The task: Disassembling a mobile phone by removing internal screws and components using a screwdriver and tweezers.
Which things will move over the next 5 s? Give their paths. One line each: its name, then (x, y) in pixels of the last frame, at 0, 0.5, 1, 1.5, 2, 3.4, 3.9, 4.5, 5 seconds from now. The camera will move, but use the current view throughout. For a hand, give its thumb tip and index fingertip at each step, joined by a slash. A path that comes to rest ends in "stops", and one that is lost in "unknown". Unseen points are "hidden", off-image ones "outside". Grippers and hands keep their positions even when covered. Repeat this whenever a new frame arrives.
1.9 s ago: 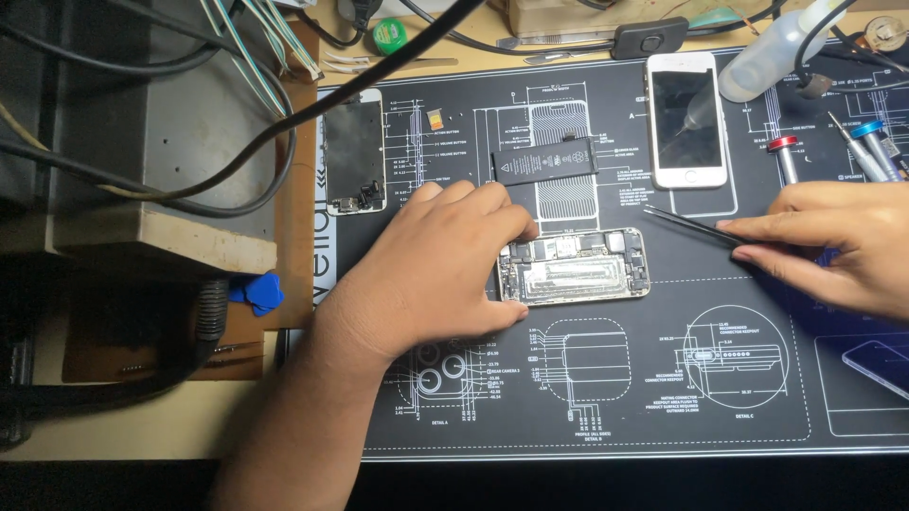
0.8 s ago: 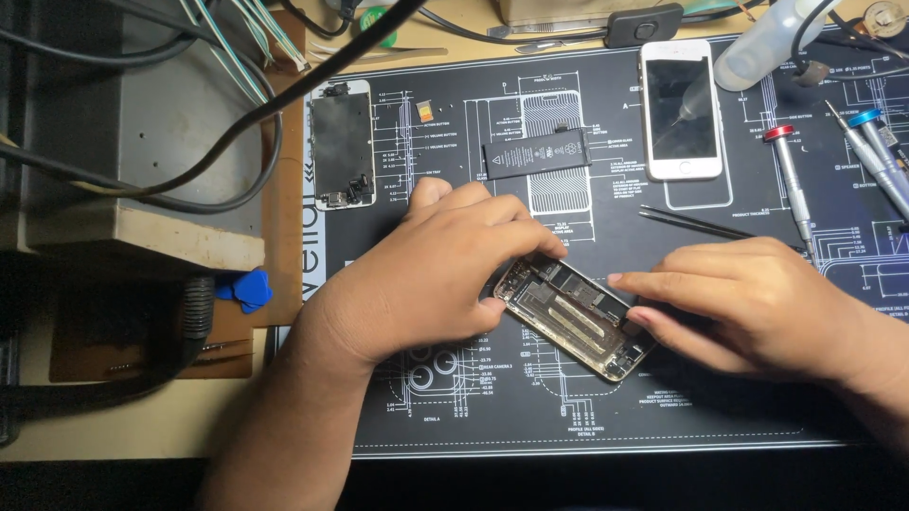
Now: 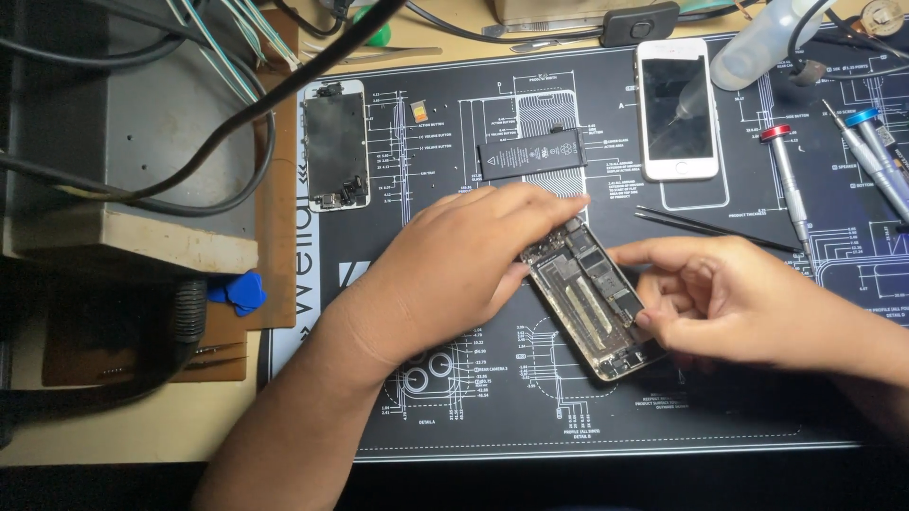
opened phone chassis: (592, 298) (598, 280) (551, 300) (529, 279) (529, 290) (510, 269) (514, 274) (521, 283) (531, 292)
silver screwdriver with red cap: (793, 196) (793, 196) (793, 196) (793, 196) (793, 196) (667, 252) (658, 257) (628, 261) (582, 256)
left hand: (521, 270)/(579, 204) (556, 251)/(566, 207) (520, 258)/(568, 214) (534, 242)/(563, 223) (538, 258)/(564, 247) (524, 314)/(508, 232) (529, 317)/(506, 243) (543, 326)/(504, 250) (560, 323)/(519, 243)
right hand: (643, 329)/(599, 262) (640, 335)/(604, 247) (635, 327)/(585, 244) (622, 319)/(593, 265) (776, 156)/(805, 150) (680, 262)/(669, 243) (661, 268)/(647, 244) (642, 274)/(611, 247) (614, 280)/(581, 246)

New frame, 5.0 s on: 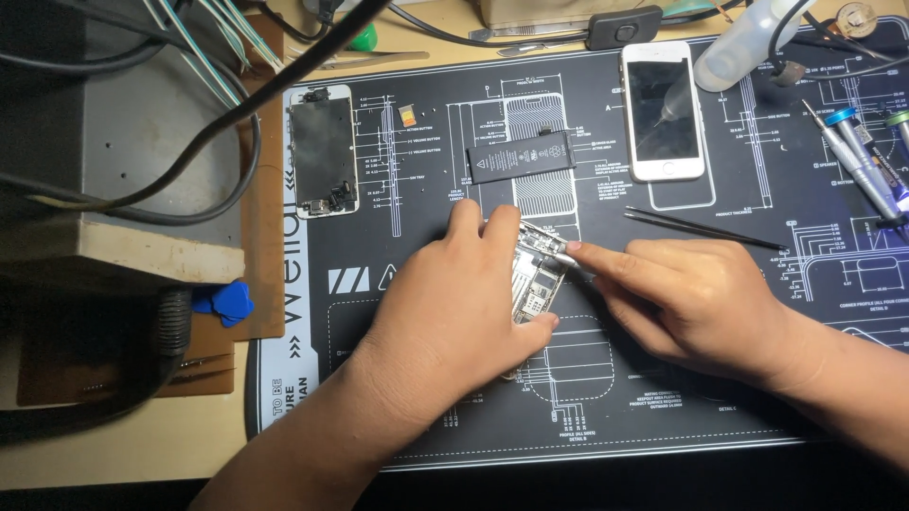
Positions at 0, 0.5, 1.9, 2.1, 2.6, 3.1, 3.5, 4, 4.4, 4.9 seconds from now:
opened phone chassis: (521, 295) (523, 297) (528, 298) (534, 301) (537, 300) (535, 304) (531, 309) (528, 310) (534, 308) (535, 309)
silver screwdriver with red cap: (571, 258) (564, 253) (561, 255) (560, 256) (556, 256) (598, 266) (606, 265) (584, 261) (602, 265) (600, 262)
left hand: (551, 326)/(508, 247) (551, 326)/(506, 254) (557, 331)/(517, 255) (560, 334)/(517, 262) (558, 334)/(521, 261) (562, 333)/(524, 257) (569, 338)/(521, 255) (500, 271)/(522, 234) (491, 288)/(513, 250) (494, 277)/(519, 229)
right hand: (603, 282)/(569, 249) (596, 275)/(568, 239) (594, 276)/(571, 249) (592, 278)/(570, 251) (595, 281)/(571, 249) (582, 281)/(573, 239) (590, 275)/(580, 237) stops

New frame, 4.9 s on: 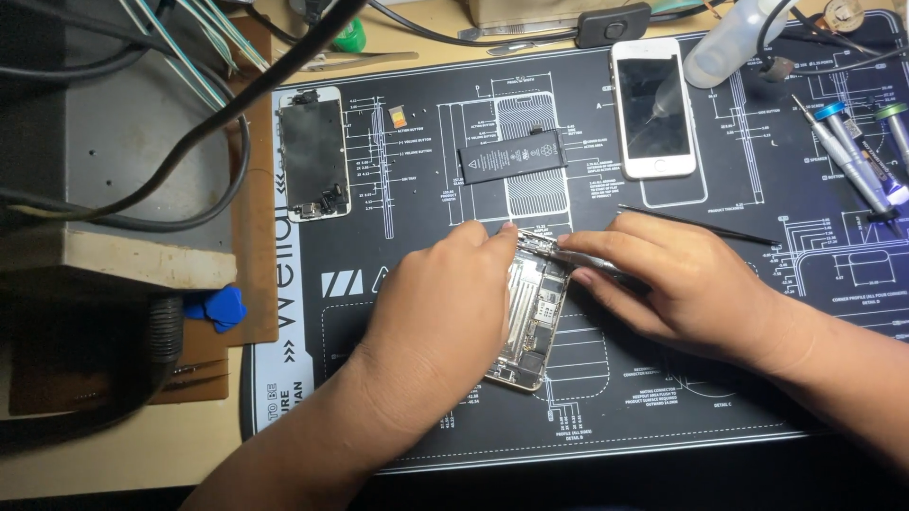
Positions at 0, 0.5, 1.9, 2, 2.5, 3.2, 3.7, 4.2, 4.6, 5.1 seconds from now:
opened phone chassis: (527, 309) (523, 311) (522, 310) (522, 310) (522, 310) (522, 310) (522, 310) (522, 311) (515, 311) (500, 291)
silver screwdriver with red cap: (589, 261) (567, 257) (579, 256) (580, 257) (582, 259) (580, 258) (599, 267) (581, 269) (613, 253) (623, 251)
left hand: (485, 278)/(510, 229) (499, 275)/(508, 241) (434, 205)/(426, 213) (359, 181)/(361, 193) (380, 202)/(394, 214) (387, 203)/(396, 201) (471, 223)/(464, 227) (476, 275)/(492, 272) (477, 271)/(490, 267) (470, 254)/(487, 244)
right hand: (580, 281)/(563, 245) (580, 276)/(562, 249) (595, 275)/(574, 244) (595, 274)/(574, 245) (596, 271)/(574, 243) (594, 274)/(573, 245) (605, 278)/(574, 252) (613, 280)/(568, 255) (633, 265)/(599, 232) (647, 262)/(610, 231)

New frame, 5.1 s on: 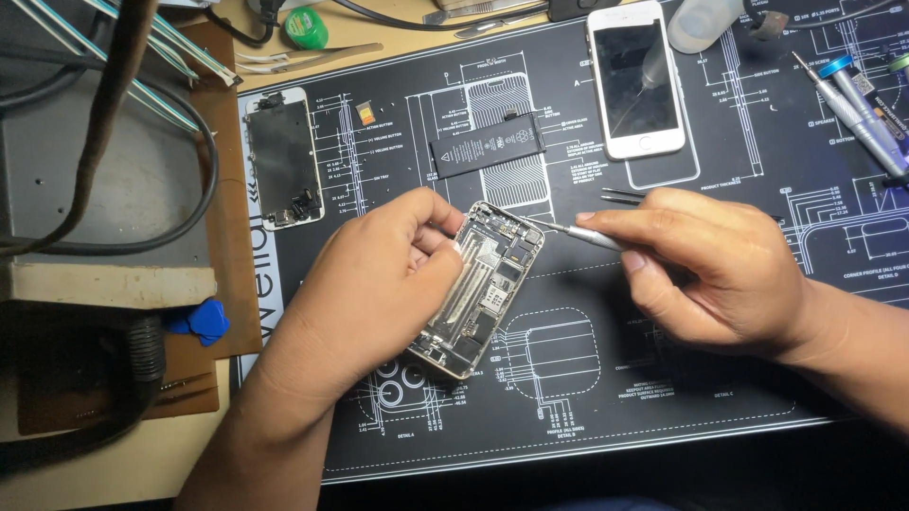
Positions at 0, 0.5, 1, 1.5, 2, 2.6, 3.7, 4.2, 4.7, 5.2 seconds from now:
opened phone chassis: (476, 291) (478, 304) (495, 301) (502, 300) (503, 301) (504, 300) (518, 301) stops
silver screwdriver with red cap: (604, 241) (589, 251) (569, 263) (551, 259) (544, 259) (544, 257) (538, 258) (527, 256) (530, 257) (540, 261)
left hand: (442, 254)/(463, 241) (450, 251)/(487, 257) (478, 260)/(491, 240) (473, 260)/(491, 243) (480, 264)/(493, 245) (473, 261)/(491, 246) (482, 267)/(487, 264) (484, 255)/(496, 248) (484, 258)/(497, 255) (482, 261)/(500, 260)
right hand: (629, 251)/(589, 220) (617, 260)/(577, 231) (604, 270)/(561, 248) (591, 277)/(552, 245) (587, 283)/(552, 245) (582, 282)/(552, 244) (575, 283)/(549, 253) (583, 277)/(543, 254) (573, 279)/(547, 247) (564, 286)/(543, 244)

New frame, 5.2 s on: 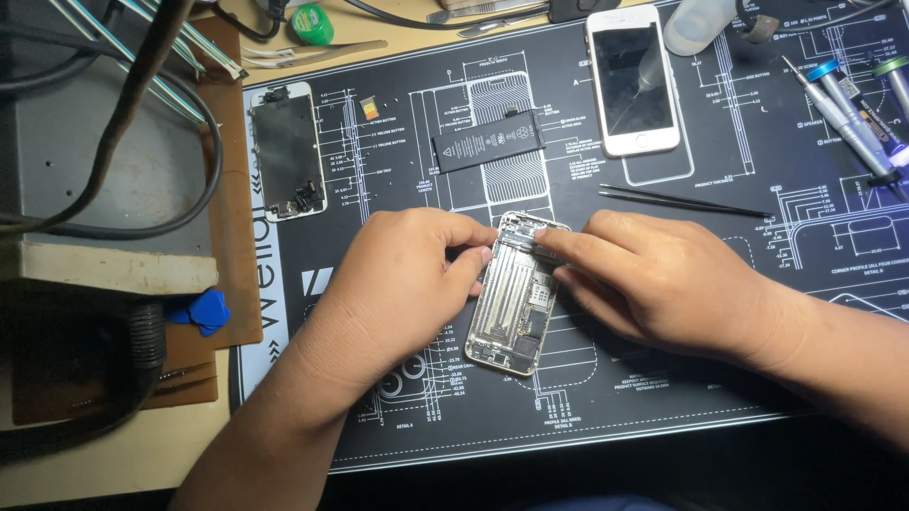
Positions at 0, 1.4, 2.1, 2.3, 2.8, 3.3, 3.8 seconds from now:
silver screwdriver with red cap: (540, 253) (558, 258) (559, 256) (559, 253) (558, 253) (536, 269) (537, 274)
left hand: (483, 252)/(500, 252) (364, 201)/(373, 193) (357, 210)/(364, 204) (357, 209)/(365, 204) (340, 183)/(350, 190) (476, 272)/(485, 257) (474, 280)/(486, 264)
right hand: (563, 277)/(543, 236) (591, 277)/(556, 238) (591, 276)/(554, 234) (590, 276)/(555, 234) (591, 276)/(554, 235) (573, 290)/(543, 254) (571, 290)/(541, 257)

